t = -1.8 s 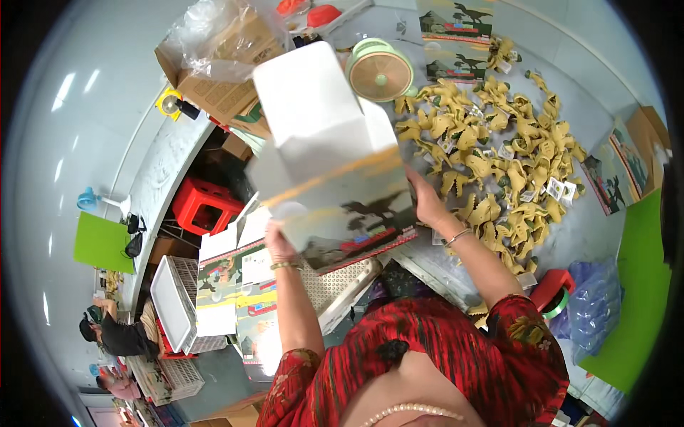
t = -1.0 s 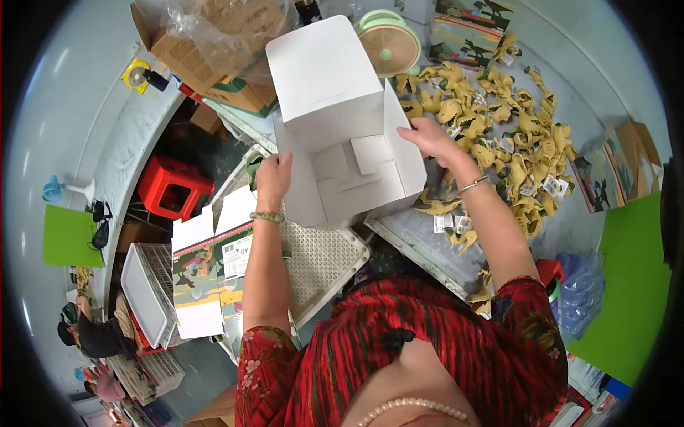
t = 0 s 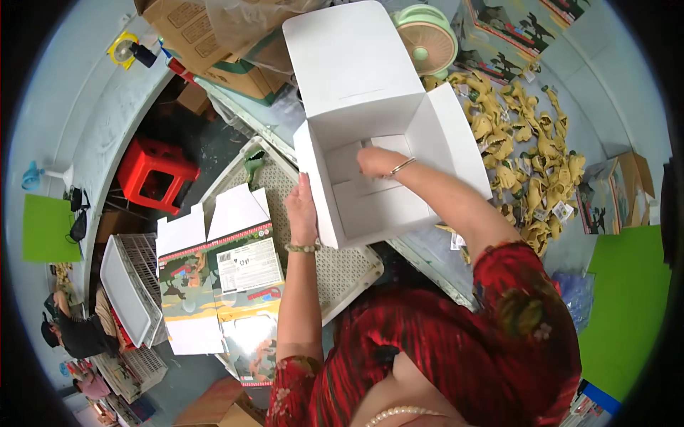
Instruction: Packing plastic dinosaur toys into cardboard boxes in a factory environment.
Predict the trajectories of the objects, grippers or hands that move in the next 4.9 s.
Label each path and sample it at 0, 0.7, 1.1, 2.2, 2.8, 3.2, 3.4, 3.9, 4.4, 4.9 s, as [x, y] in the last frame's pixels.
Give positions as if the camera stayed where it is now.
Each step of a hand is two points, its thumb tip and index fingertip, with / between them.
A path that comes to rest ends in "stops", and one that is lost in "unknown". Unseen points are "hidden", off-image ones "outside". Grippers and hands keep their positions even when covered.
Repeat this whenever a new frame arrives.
printed cardboard box with white interior: [379, 171] [356, 143] [386, 160] stops
clear plastic blister tray: [577, 299] [577, 299] [573, 322] [572, 313] [580, 313] [579, 314] [577, 317] [596, 313] [617, 332] [592, 274]
left hand: [302, 174]/[318, 178] [286, 148]/[276, 145] [506, 263]/[511, 257] [533, 284]/[533, 278] [563, 294]/[568, 286] [567, 287]/[568, 285] [568, 292]/[569, 290] [571, 282]/[568, 281] [563, 277]/[559, 276] [591, 237]/[592, 215]
right hand: [368, 175]/[374, 176] [462, 271]/[454, 262] [563, 293]/[564, 295] [568, 286]/[568, 289] [575, 293]/[574, 295] [575, 295]/[575, 296] [573, 293]/[573, 296] [597, 316]/[593, 316] [611, 378]/[614, 370] [609, 297]/[607, 289]

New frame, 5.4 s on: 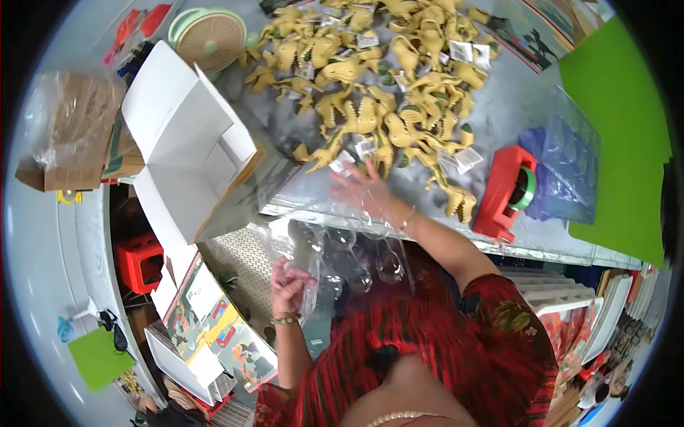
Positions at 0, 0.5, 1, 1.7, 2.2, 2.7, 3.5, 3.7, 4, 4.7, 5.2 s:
clear plastic blister tray: [337, 248] [363, 188] [375, 183] [328, 178] [328, 178] [328, 178] [328, 178] [328, 178] [328, 178] [357, 185] [353, 185]
yellow toy dinosaur: [451, 194] [451, 194] [461, 191] [409, 187] [415, 223] [411, 215] [402, 178] [403, 182] [396, 175] [409, 153] [358, 161]
yellow toy dinosaur: [342, 137] [377, 76] [359, 85] stops
left hand: [300, 283]/[288, 255] [332, 220]/[324, 202] [331, 209]/[311, 187] [379, 192]/[378, 172] [381, 227]/[384, 202] [373, 217]/[375, 200] [355, 193]/[374, 190] [351, 185]/[367, 196] [357, 184]/[357, 176] [356, 193]/[327, 180] [354, 188]/[333, 171]
right hand: [353, 195]/[338, 188] [395, 104]/[381, 97] [452, 193]/[463, 188] [438, 205]/[444, 194] [394, 171]/[368, 174] [387, 201]/[365, 194] [400, 173]/[405, 175] [404, 180]/[405, 182] [397, 159]/[389, 165] [384, 157]/[385, 140] [342, 155]/[340, 143]

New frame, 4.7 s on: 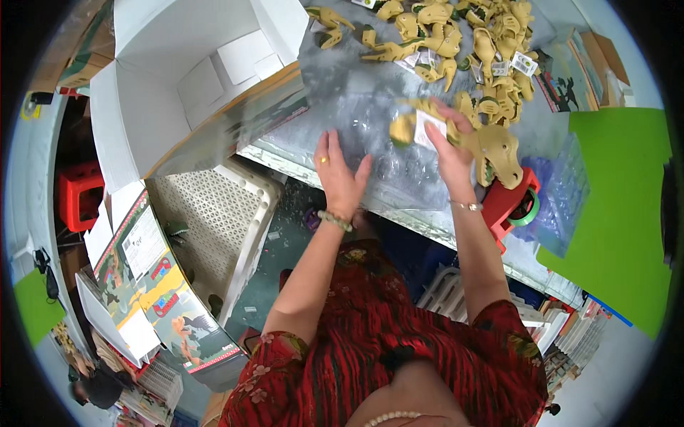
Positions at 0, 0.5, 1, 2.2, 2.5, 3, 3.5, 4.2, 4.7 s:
clear plastic blister tray: [385, 149] [367, 148] [366, 153] [367, 149] [371, 151] [377, 150] [399, 133] [403, 127] [403, 127]
yellow toy dinosaur: [462, 137] [396, 122] [378, 133] [379, 138] [385, 128] [387, 122] [364, 99] stops
yellow toy dinosaur: [408, 48] [408, 48] [408, 48] [408, 48] [408, 48] [408, 48] [415, 48] [475, 139] [473, 175]
left hand: [367, 158]/[339, 133] [359, 152]/[342, 125] [360, 155]/[345, 126] [367, 152]/[349, 124] [363, 154]/[349, 124] [363, 148]/[347, 119] [343, 139]/[333, 114] [456, 187]/[450, 158] [436, 205]/[443, 185]
right hand: [420, 129]/[428, 112] [370, 110]/[375, 96] [368, 119]/[370, 102] [374, 129]/[382, 114] [376, 124]/[382, 105] [368, 114]/[376, 97] [437, 57]/[440, 39] [482, 122]/[476, 116] [462, 166]/[439, 146]

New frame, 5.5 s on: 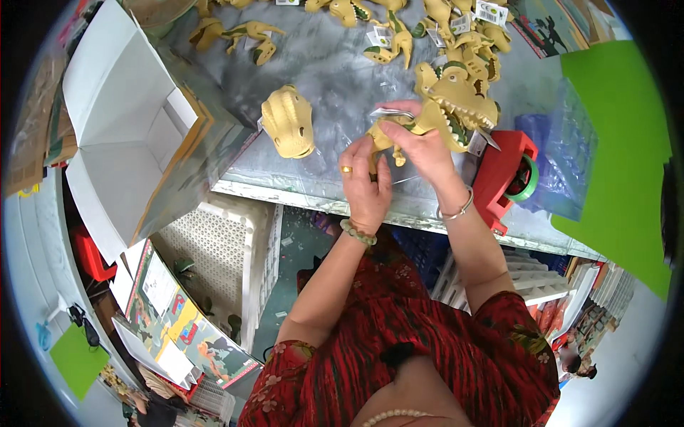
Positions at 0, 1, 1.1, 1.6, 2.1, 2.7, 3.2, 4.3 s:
clear plastic blister tray: [337, 139] [351, 154] [354, 155] [350, 152] [353, 146] [357, 143] [360, 140] [356, 146]
yellow toy dinosaur: [427, 120] [360, 91] [351, 98] [356, 113] [356, 116] [342, 100] stops
yellow toy dinosaur: [398, 37] [398, 37] [398, 37] [398, 37] [398, 37] [398, 37] [398, 37] [472, 113]
left hand: [386, 161]/[371, 137] [384, 193]/[337, 139] [385, 192]/[337, 139] [392, 194]/[345, 142] [379, 176]/[355, 149] [334, 179]/[325, 155] [322, 167]/[306, 151] [427, 151]/[417, 138]
right hand: [389, 121]/[388, 106] [326, 94]/[320, 79] [329, 94]/[320, 81] [326, 107]/[322, 97] [333, 109]/[337, 101] [326, 105]/[332, 94] [377, 83]/[379, 55] [458, 139]/[458, 111]

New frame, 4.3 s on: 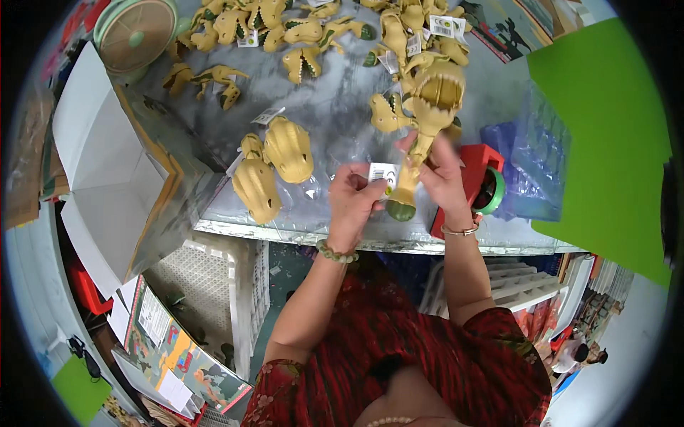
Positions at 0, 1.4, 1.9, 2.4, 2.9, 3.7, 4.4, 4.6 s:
clear plastic blister tray: [315, 181] [307, 187] [315, 198] [316, 199] [307, 194] [312, 180] [312, 190] [312, 191]
yellow toy dinosaur: [425, 133] [334, 111] [334, 122] [325, 132] [300, 125] [359, 152] [368, 164] [371, 159]
left hand: [383, 178]/[373, 166] [370, 207]/[356, 171] [374, 209]/[358, 172] [373, 209]/[356, 169] [374, 204]/[357, 169] [334, 192]/[341, 175] [328, 195]/[344, 175] [328, 189]/[343, 172]
right hand: [410, 163]/[409, 135] [311, 119]/[309, 101] [307, 137]/[304, 108] [300, 132]/[293, 103] [302, 137]/[298, 109] [316, 138]/[323, 124] [323, 144]/[330, 135] [322, 138]/[326, 125]

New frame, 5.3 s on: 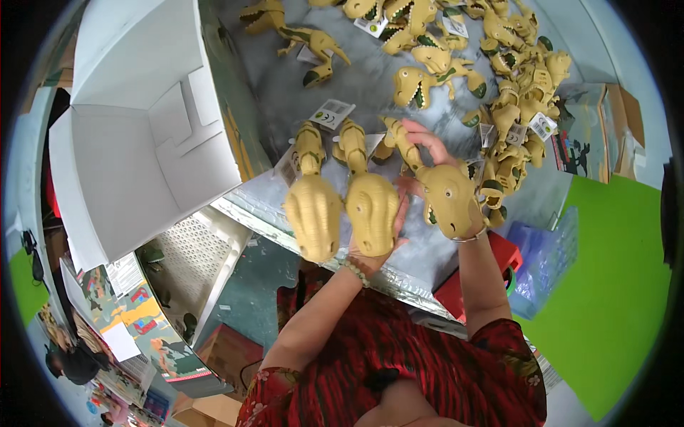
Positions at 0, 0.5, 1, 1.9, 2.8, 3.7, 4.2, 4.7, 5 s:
clear plastic blister tray: [358, 197] [354, 202] [353, 198] [352, 199] [356, 184] [369, 198] [369, 198] [369, 198] [344, 191]
yellow toy dinosaur: [433, 179] [422, 176] [427, 164] [419, 169] stops
yellow toy dinosaur: [305, 38] [305, 38] [305, 38] [305, 38] [326, 18] [525, 291] [450, 286] [474, 250] [475, 159]
left hand: [407, 237]/[405, 199] [374, 214]/[390, 194] [373, 218]/[392, 199] [395, 227]/[402, 203] [405, 235]/[403, 189] [470, 263]/[469, 245] [432, 263]/[429, 263] [434, 241]/[429, 229] [408, 236]/[420, 198]
right hand: [402, 171]/[414, 143] [392, 161]/[404, 146] [406, 162]/[413, 141] [405, 161]/[415, 126] [350, 44]/[355, 15] [487, 306]/[496, 273] [423, 299]/[445, 258] [434, 243]/[455, 212] [437, 138]/[459, 122]

